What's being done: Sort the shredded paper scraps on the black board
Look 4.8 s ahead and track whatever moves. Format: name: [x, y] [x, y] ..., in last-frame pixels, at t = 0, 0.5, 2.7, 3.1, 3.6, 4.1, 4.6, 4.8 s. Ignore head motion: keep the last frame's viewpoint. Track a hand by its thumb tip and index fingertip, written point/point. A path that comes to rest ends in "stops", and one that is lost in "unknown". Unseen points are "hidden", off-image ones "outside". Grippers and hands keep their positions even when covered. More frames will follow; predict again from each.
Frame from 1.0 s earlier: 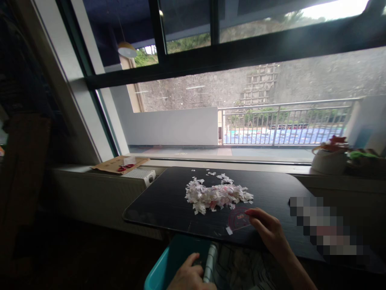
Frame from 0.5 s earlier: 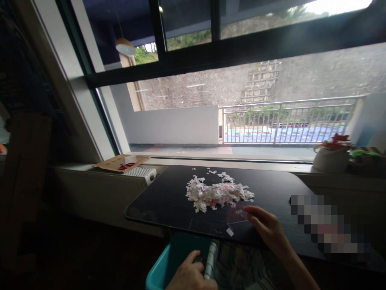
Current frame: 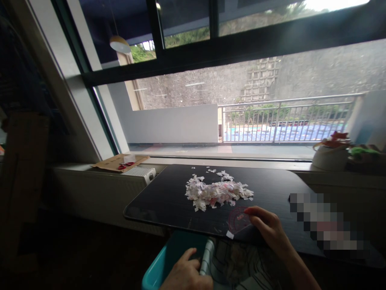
pink transparent protractor: [239, 219] [241, 212] [215, 217] [215, 219] [243, 198] [245, 203] [243, 200] [242, 200]
teal plastic bin: [173, 259] [174, 258] [188, 254] [184, 255] [177, 256] [168, 257] stops
left hand: outside outside outside outside outside [198, 289]/outside [204, 288]/[197, 289] [203, 283]/[196, 288]
right hand: [250, 216]/[244, 213] [252, 212]/[246, 209] [227, 218]/[221, 221] [225, 220]/[221, 223] [251, 201]/[248, 199] [255, 205]/[250, 203] [253, 202]/[248, 200] [252, 201]/[247, 200]

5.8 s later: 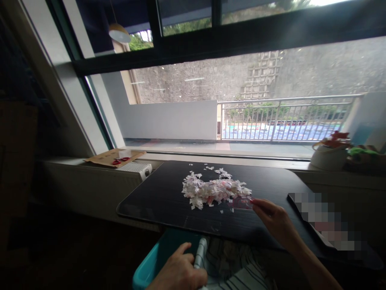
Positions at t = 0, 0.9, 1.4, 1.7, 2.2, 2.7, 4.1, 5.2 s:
pink transparent protractor: [242, 203] [238, 211] [238, 221] [238, 222] [241, 221] [231, 205] [244, 224] [245, 222]
teal plastic bin: [166, 256] [166, 257] [166, 257] [166, 257] [166, 258] [167, 258] [211, 260] [209, 260]
left hand: [202, 288]/outside outside outside outside outside outside outside outside
right hand: [253, 207]/[249, 204] [250, 213]/[245, 211] [249, 219]/[245, 217] [248, 220]/[244, 219] [254, 223]/[248, 220] [241, 205]/[237, 202] [256, 224]/[252, 222] [254, 223]/[250, 222]

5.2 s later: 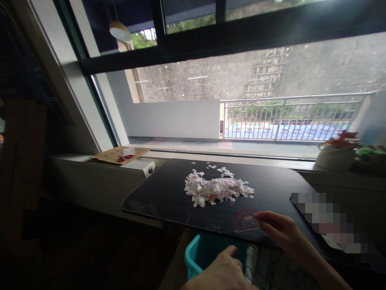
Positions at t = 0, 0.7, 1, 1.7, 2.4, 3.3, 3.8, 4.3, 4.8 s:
pink transparent protractor: [246, 221] [242, 223] [241, 224] [243, 196] [253, 214] [261, 229] [247, 202] [243, 209] [240, 224]
teal plastic bin: [210, 256] [210, 256] [210, 256] [177, 253] [178, 254] [177, 253] [180, 253] [200, 254] [202, 254]
right hand: [256, 222]/[251, 220] [255, 221]/[249, 219] [254, 224]/[249, 222] [254, 199]/[251, 197] [265, 218]/[260, 215] [274, 232]/[270, 231] [261, 207]/[256, 205] [253, 212]/[248, 211] [252, 224]/[247, 225]

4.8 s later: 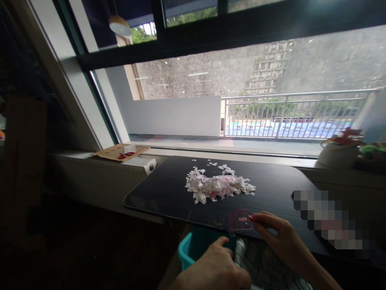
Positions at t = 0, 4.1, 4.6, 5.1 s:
pink transparent protractor: [241, 221] [241, 196] stops
teal plastic bin: [203, 250] hidden hidden [168, 251]
right hand: [253, 221]/[248, 222] [253, 198]/[249, 194] stops

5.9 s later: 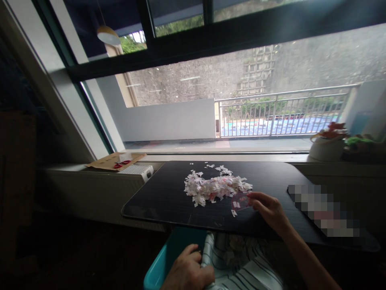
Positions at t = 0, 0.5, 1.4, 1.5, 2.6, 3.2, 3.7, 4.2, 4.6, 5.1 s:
pink transparent protractor: [241, 201] [243, 203] [239, 211] [238, 210] [246, 198] [244, 203] [244, 210] [244, 214] [242, 216] [243, 200]
white paper scrap: [234, 213] [234, 213] [233, 227] [233, 228] hidden hidden hidden hidden hidden hidden
white paper scrap: hidden hidden hidden hidden [238, 207] [239, 220] [239, 226] [236, 232] [237, 233] hidden
right hand: [252, 199]/[248, 196] [254, 200]/[248, 197] [249, 206]/[244, 204] [248, 206]/[244, 204] [257, 198]/[252, 194] [254, 201]/[250, 199] [253, 203]/[249, 202] [252, 205]/[247, 205] [250, 208]/[246, 208] [254, 198]/[249, 195]

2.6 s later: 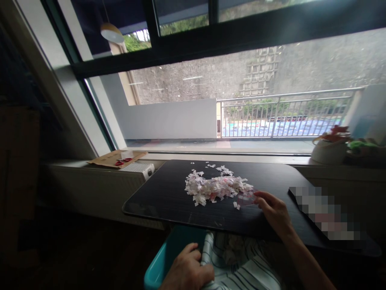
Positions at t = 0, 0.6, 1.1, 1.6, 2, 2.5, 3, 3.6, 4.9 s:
pink transparent protractor: [247, 199] [244, 204] [244, 211] [244, 215] [242, 216] [243, 200] [241, 209] [241, 212] [254, 199]
teal plastic bin: [173, 255] [174, 255] [174, 255] [174, 254] [174, 254] [174, 254] [173, 254] [174, 255] [192, 251]
white paper scrap: [238, 207] [238, 221] [239, 226] [236, 232] [236, 233] hidden hidden hidden hidden
white paper scrap: [235, 204] [235, 204] [235, 204] [235, 204] [235, 204] [235, 210] [236, 226] hidden hidden
left hand: [210, 287]/[204, 289] [210, 285]/[204, 287] [211, 284]/[206, 286] [211, 285]/[204, 286] [210, 282]/[204, 284] [211, 284]/[204, 285] [211, 283]/[205, 284] [211, 285]/[206, 285] [231, 284]/[224, 284]
right hand: [257, 199]/[253, 195] [255, 202]/[250, 200] [254, 204]/[249, 203] [252, 206]/[247, 206] [250, 208]/[246, 209] [254, 198]/[250, 195] [251, 204]/[247, 202] [250, 205]/[246, 204] [265, 198]/[260, 197]

